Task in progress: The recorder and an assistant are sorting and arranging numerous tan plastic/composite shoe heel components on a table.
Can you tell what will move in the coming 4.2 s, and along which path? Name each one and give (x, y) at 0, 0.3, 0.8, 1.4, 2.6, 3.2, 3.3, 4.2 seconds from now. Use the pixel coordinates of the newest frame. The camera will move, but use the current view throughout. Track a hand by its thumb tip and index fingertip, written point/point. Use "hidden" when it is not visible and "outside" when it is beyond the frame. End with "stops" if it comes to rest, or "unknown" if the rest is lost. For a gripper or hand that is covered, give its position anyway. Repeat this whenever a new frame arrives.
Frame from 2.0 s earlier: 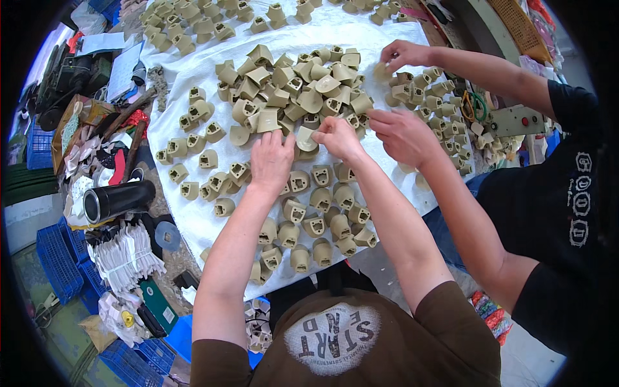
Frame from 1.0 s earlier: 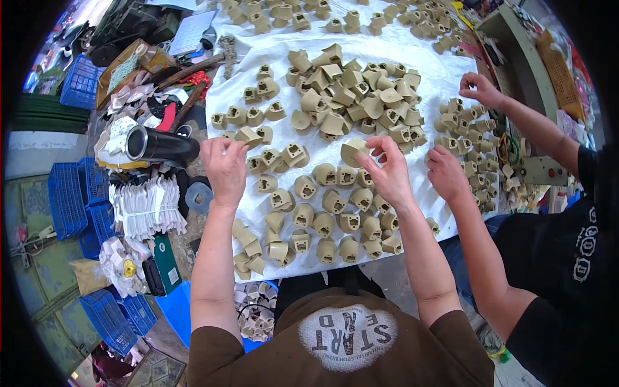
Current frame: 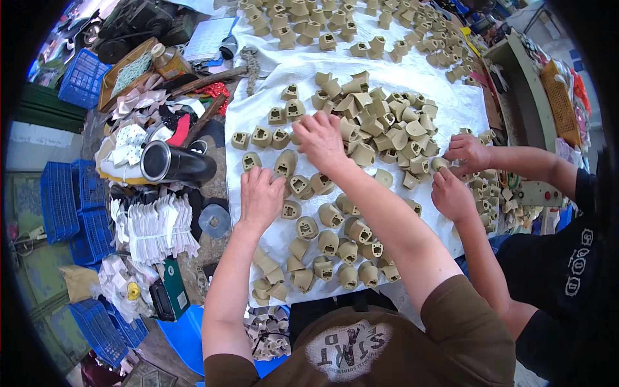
tan shoe heel: hidden hidden hidden (274, 172) (287, 153) (279, 186) stops
tan shoe heel: hidden hidden (359, 156) (366, 150) (366, 158) (288, 210) (288, 210) hidden
left hand: (280, 187)/(281, 185) (275, 186)/(275, 176) (278, 165)/(275, 156) (277, 174)/(277, 162) (282, 171)/(277, 158) (271, 199)/(271, 189) (276, 201)/(277, 192) (354, 145)/(355, 139)
right hand: (305, 139)/(296, 128) (321, 138)/(318, 124) (365, 157)/(364, 148) (372, 152)/(373, 149) (376, 162)/(379, 155) (296, 223)/(294, 218) (299, 225)/(297, 220) (366, 147)/(367, 135)

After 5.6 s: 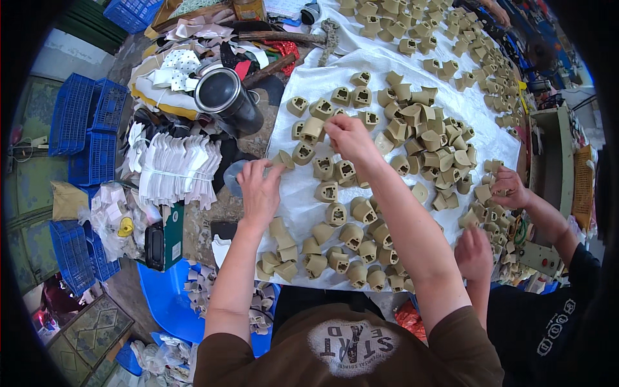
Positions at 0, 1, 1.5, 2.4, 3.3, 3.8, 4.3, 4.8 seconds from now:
tan shoe heel: (283, 161) (303, 153) stops
tan shoe heel: (312, 130) hidden hidden (318, 163) (355, 221) (364, 229) (309, 169) (316, 167)
left hand: (276, 181)/(280, 166) (300, 159)/(291, 148) (306, 169)/(317, 159) (301, 175)/(303, 167) (339, 238)/(336, 230) (347, 243)/(343, 237) (299, 178)/(298, 174) (310, 177)/(309, 174)
right hand: (325, 127)/(322, 132) (336, 149)/(331, 142) (339, 174)/(325, 168) (348, 171)/(341, 164) (373, 244)/(372, 239) (385, 242)/(382, 241) (420, 219)/(420, 207) (420, 211)/(422, 206)

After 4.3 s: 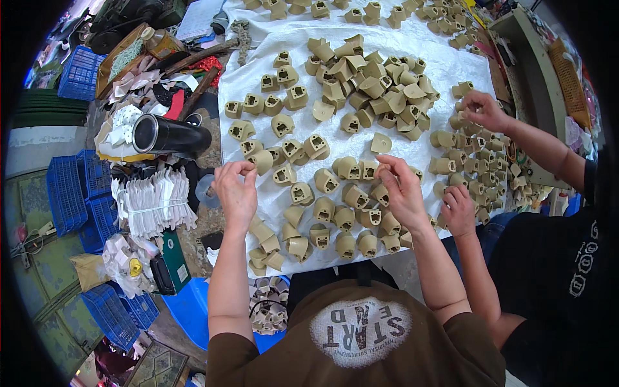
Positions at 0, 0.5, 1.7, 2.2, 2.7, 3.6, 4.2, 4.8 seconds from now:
tan shoe heel: (381, 143) (381, 143) (368, 142) (363, 148) (366, 136) (366, 148) stops
left hand: (254, 173)/(252, 170) (265, 169)/(263, 166) (333, 143)/(332, 142) (340, 145)/(338, 142) (319, 124)/(315, 118) (312, 119)/(312, 117) (321, 127)/(318, 128) (361, 128)/(375, 105)
right hand: (382, 171)/(377, 159) (387, 163)/(388, 157) (368, 148)/(372, 134) (366, 142)/(365, 139) (367, 144)/(368, 141) (372, 155)/(372, 153) (400, 108)/(395, 97) (408, 129)/(410, 124)

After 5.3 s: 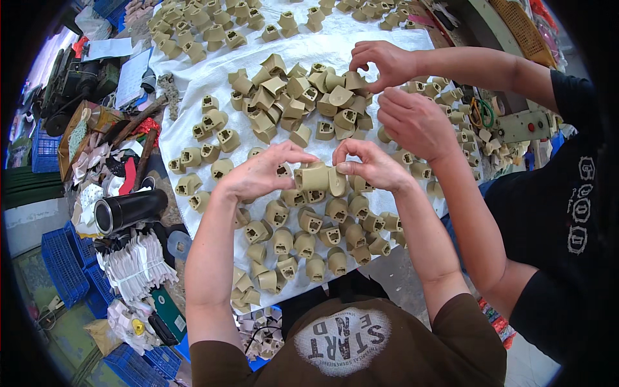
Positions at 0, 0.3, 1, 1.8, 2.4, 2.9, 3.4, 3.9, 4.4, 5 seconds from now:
tan shoe heel: (311, 178) (301, 186) (278, 188) (292, 207) (301, 233) (289, 236) (313, 238) (292, 232) (310, 233) (304, 228)
tan shoe heel: (336, 180) (326, 179) (332, 160) (332, 165) stops
left hand: (294, 190)/(318, 160) (288, 198)/(295, 173) (268, 206)/(273, 179) (298, 230)/(277, 205) (300, 251)/(285, 215) (284, 259)/(277, 215) (310, 257)/(291, 219) (298, 254)/(284, 215) (291, 258)/(312, 217) (276, 243)/(307, 217)
right hand: (336, 171)/(342, 168) (331, 172)/(334, 170) (342, 159)/(339, 155) (291, 227)/(313, 217) (309, 236)/(313, 232) (325, 269)/(324, 222) (323, 294)/(316, 248) (348, 298)/(328, 270) (312, 303)/(305, 264) (327, 274)/(323, 235)

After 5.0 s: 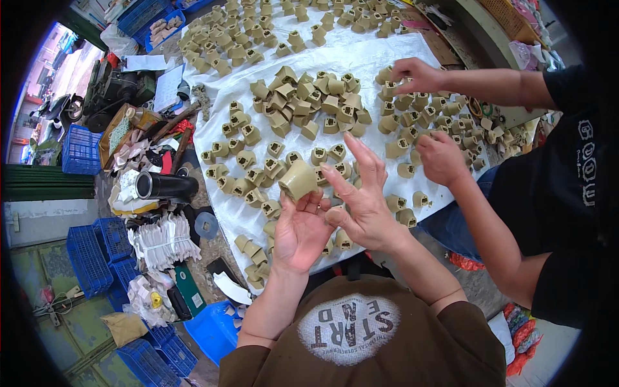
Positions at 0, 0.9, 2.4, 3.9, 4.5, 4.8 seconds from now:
tan shoe heel: (298, 180) (220, 208) (239, 187) stops
tan shoe heel: (309, 130) (309, 130) (309, 130) (292, 143) (291, 163) (301, 175)
left hand: (279, 197)/(304, 179) (221, 213)/(223, 212) (286, 157)/(286, 146) (286, 155)/(283, 136) (284, 175)/(283, 153) (292, 185)/(291, 163)
right hand: (316, 218)/(310, 182) (351, 221)/(345, 194) (341, 148)/(343, 138) (335, 140)/(341, 137) (301, 167)/(307, 148) (304, 162)/(308, 155)

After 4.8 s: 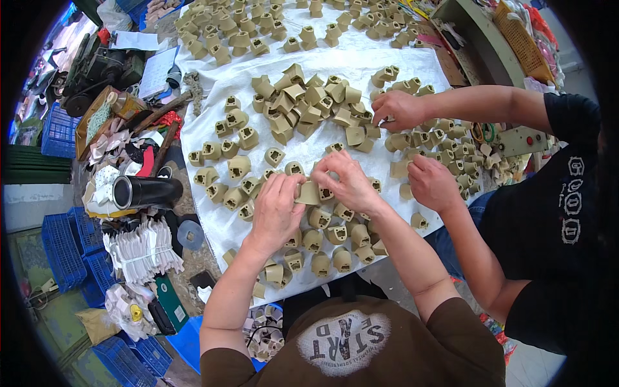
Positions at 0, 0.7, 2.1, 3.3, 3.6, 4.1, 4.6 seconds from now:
tan shoe heel: (309, 193) (304, 207) (199, 278) (225, 267) (224, 269) (206, 274) (251, 263)
left hand: (297, 204)/(302, 180) (293, 222)/(292, 197) (217, 286)/(196, 275) (238, 277)/(219, 260) (238, 275)/(222, 257) (210, 278)/(220, 255) (249, 262)/(263, 241)
right hand: (313, 179)/(317, 170) (335, 173)/(337, 163) (215, 211)/(213, 210) (221, 239)/(212, 223) (231, 250)/(220, 228) (270, 209)/(269, 199) (268, 263)/(265, 229)

